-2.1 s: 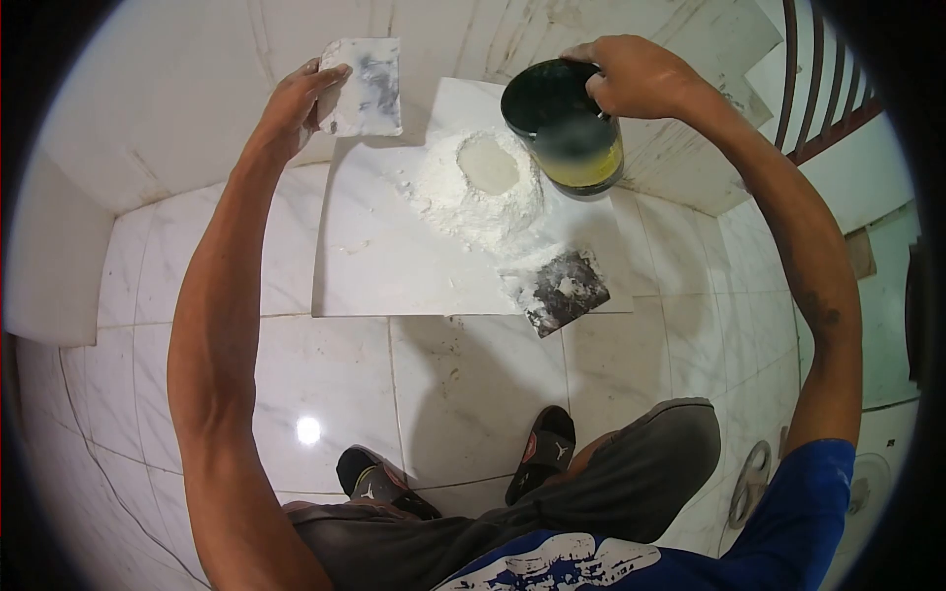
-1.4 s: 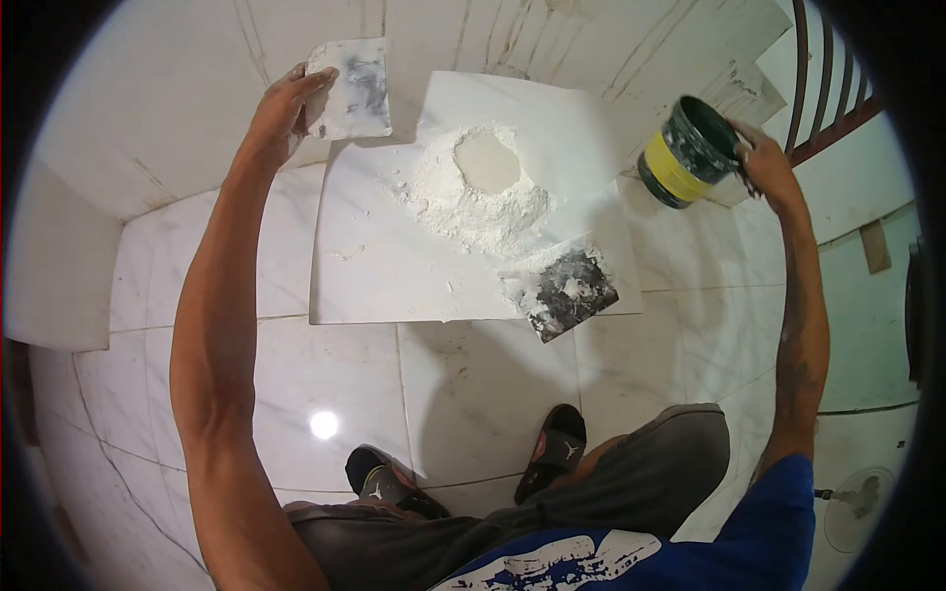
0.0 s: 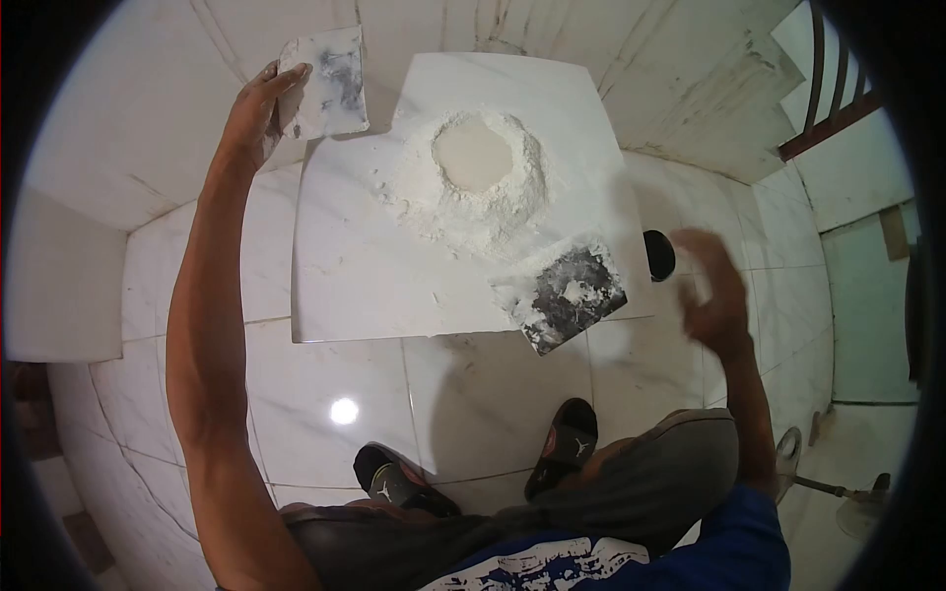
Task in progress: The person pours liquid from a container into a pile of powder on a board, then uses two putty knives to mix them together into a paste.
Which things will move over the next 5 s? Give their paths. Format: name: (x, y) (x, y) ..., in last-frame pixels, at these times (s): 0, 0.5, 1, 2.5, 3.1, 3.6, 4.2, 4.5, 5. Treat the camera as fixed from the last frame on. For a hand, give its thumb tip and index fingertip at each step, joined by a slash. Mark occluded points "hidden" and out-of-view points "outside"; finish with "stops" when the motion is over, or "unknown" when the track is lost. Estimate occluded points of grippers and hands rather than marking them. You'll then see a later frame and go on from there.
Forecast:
pale plaster-coated putty knife: (324, 84) (321, 82) (324, 82) (318, 77) (306, 66) (300, 68) (325, 75) (398, 82) (453, 85)
dark metal putty knife: (563, 295) (555, 297) (513, 291) (461, 186) (355, 244) (485, 254) (567, 119) (559, 86) (543, 97)
left hand: (302, 68)/(308, 67) (298, 65)/(304, 65) (293, 56)/(303, 55) (282, 57)/(287, 53) (281, 50)/(290, 48) (273, 51)/(283, 50) (302, 52)/(311, 51) (365, 52)/(387, 57) (414, 63)/(436, 71)
right hand: (673, 278)/(676, 238) (585, 337)/(557, 298) (549, 321)/(520, 291) (481, 221)/(487, 206) (395, 317)/(385, 282) (401, 202)/(421, 202) (571, 72)/(566, 86) (559, 55)/(549, 77) (540, 65)/(530, 88)

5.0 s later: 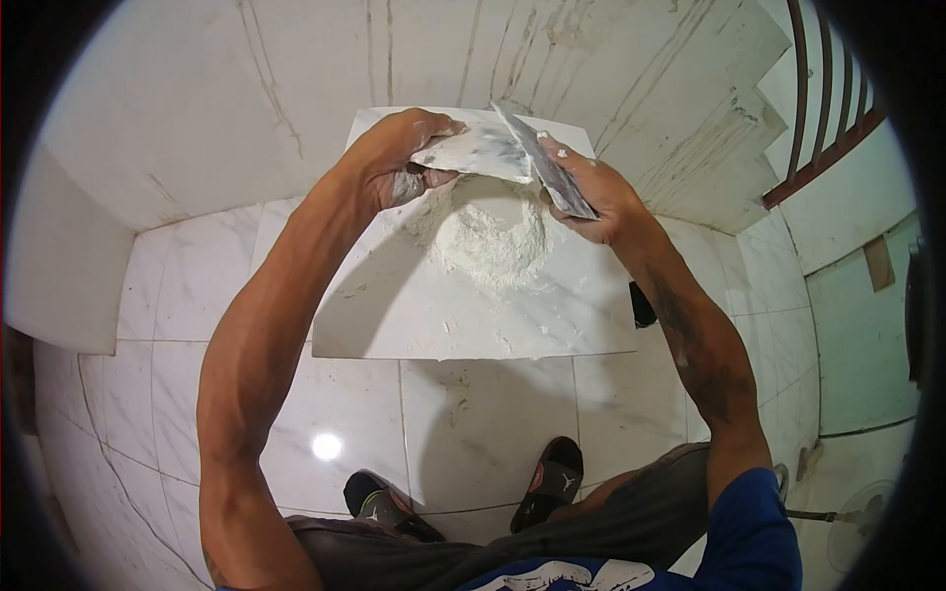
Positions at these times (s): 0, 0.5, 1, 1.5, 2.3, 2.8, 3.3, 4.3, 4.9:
pale plaster-coated putty knife: (476, 148) (469, 174) (454, 159) (450, 160) (416, 172) (447, 172) (451, 164) (478, 104) (432, 99)
dark metal putty knife: (545, 161) (560, 212) (595, 211) (486, 227) (524, 181) (523, 189) (615, 173) (590, 192) (580, 227)
left hand: (447, 126)/(462, 134) (449, 141)/(456, 152) (436, 121)/(439, 133) (443, 122)/(432, 124) (424, 133)/(411, 117) (467, 140)/(484, 108) (462, 139)/(462, 102) (461, 84)/(458, 59) (419, 51)/(396, 38)
right hand: (546, 135)/(536, 154) (554, 173)/(543, 206) (598, 171)/(593, 188) (523, 277)/(522, 258) (561, 196)/(547, 183) (570, 190)/(552, 180) (622, 150)/(627, 159) (595, 168)/(596, 171) (584, 202)/(583, 212)

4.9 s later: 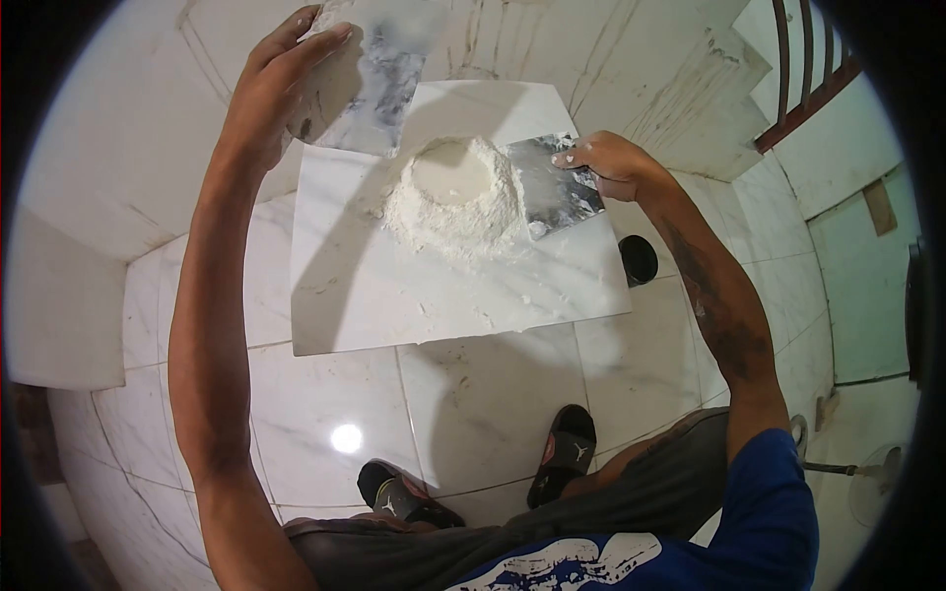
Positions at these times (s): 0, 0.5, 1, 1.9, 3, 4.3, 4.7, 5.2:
pale plaster-coated putty knife: (368, 74) (354, 99) (363, 94) (355, 97) (307, 101) (281, 94) (255, 71) (236, 81)
dark metal putty knife: (556, 183) (549, 171) (540, 168) (546, 146) (507, 96) (395, 165) (368, 151) (360, 240)
left hand: (339, 28)/(323, 22) (347, 48)/(333, 40) (350, 48)/(335, 39) (344, 50)/(335, 43) (288, 62)/(272, 60) (234, 67)/(229, 59) (199, 58)/(218, 47) (167, 71)/(187, 58)
right hand: (557, 156)/(558, 167) (543, 141)/(543, 146) (531, 135)/(540, 147) (541, 127)/(549, 131) (493, 77)/(488, 74) (409, 138)/(398, 142) (380, 117)/(358, 128) (355, 218)/(351, 227)

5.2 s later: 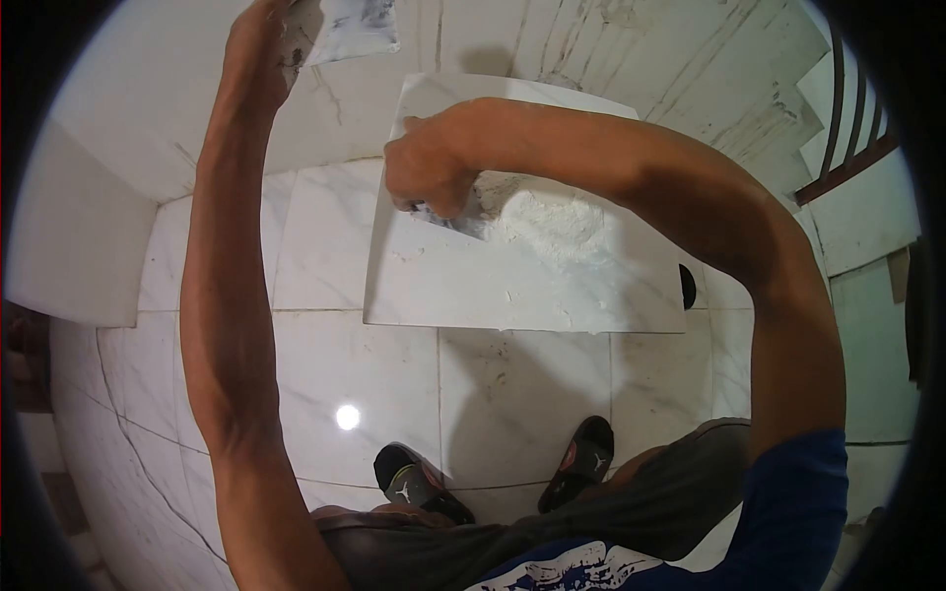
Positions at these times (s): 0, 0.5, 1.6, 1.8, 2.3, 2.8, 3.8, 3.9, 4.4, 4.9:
pale plaster-coated putty knife: (346, 24) (360, 21) (399, 38) (406, 39) (406, 45) (413, 41) stops
dark metal putty knife: (446, 211) (497, 186) (632, 237) (630, 229) (641, 183) (633, 193) (598, 143) (595, 139) (584, 124) (615, 148)
left hand: outside outside (355, 4)/(365, 7) (360, 1)/(376, 2) (364, 4)/(376, 6) outside/(396, 2) outside outside outside/(381, 0) outside/(391, 4)
right hand: (448, 188)/(438, 197) (506, 153)/(497, 164) (653, 212)/(650, 217) (647, 198)/(640, 208) (645, 148)/(641, 155) (636, 156)/(630, 164) (586, 117)/(588, 117) (579, 113)/(582, 116) (571, 102)/(574, 102) (612, 127)/(593, 117)

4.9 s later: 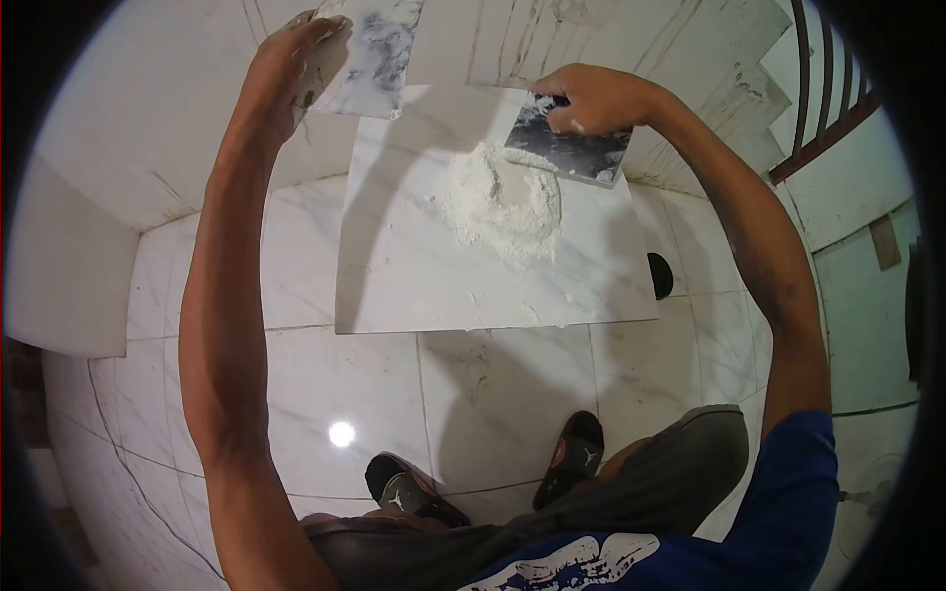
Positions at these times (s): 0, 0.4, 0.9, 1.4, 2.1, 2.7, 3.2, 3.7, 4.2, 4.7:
pale plaster-coated putty knife: (362, 55) (358, 51) (324, 50) (313, 59) (336, 55) (279, 47) (274, 64) (291, 53) (305, 47) (334, 43)
dark metal putty knife: (568, 142) (567, 111) (489, 107) (464, 128) (525, 145) (421, 152) (419, 228) (480, 170) (607, 176) (590, 192)
left hand: (329, 20)/(342, 24) (327, 16)/(338, 19) (288, 24)/(303, 26) (265, 33)/(284, 33) (291, 19)/(299, 18) (208, 17)/outside (217, 21)/(248, 11) (235, 12)/outside (238, 24)/(273, 9) (263, 21)/(299, 11)
right hand: (563, 122)/(544, 114) (566, 94)/(552, 85) (471, 96)/(466, 94) (442, 123)/(436, 126) (536, 133)/(509, 125) (412, 130)/(392, 133) (426, 208)/(421, 216) (494, 140)/(488, 147) (612, 144)/(605, 143) (583, 153)/(588, 166)

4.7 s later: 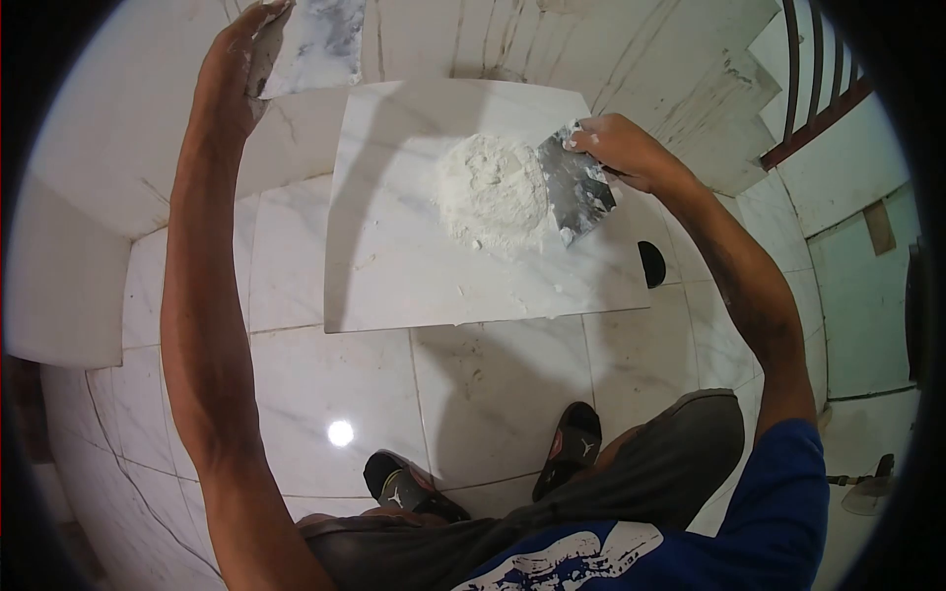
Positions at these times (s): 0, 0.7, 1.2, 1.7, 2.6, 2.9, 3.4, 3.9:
pale plaster-coated putty knife: (312, 41) (313, 41) (316, 36) (311, 44) (326, 60) (316, 63) (330, 59) (345, 69)
dark metal putty knife: (575, 182) (553, 149) (545, 114) (489, 123) (490, 263) (514, 182) (451, 201) (552, 230)
left hand: (240, 23)/(277, 12) (234, 35)/(274, 13) (265, 5)/(287, 5) (236, 25)/(267, 14) (261, 15)/(301, 14) (247, 19)/(288, 14) (252, 24)/(288, 18) (302, 41)/(317, 44)
right hand: (568, 142)/(573, 155) (533, 117)/(547, 114) (521, 93)/(521, 95) (495, 109)/(493, 103) (519, 285)/(507, 263) (542, 187)/(535, 184) (476, 220)/(472, 198) (564, 252)/(549, 233)

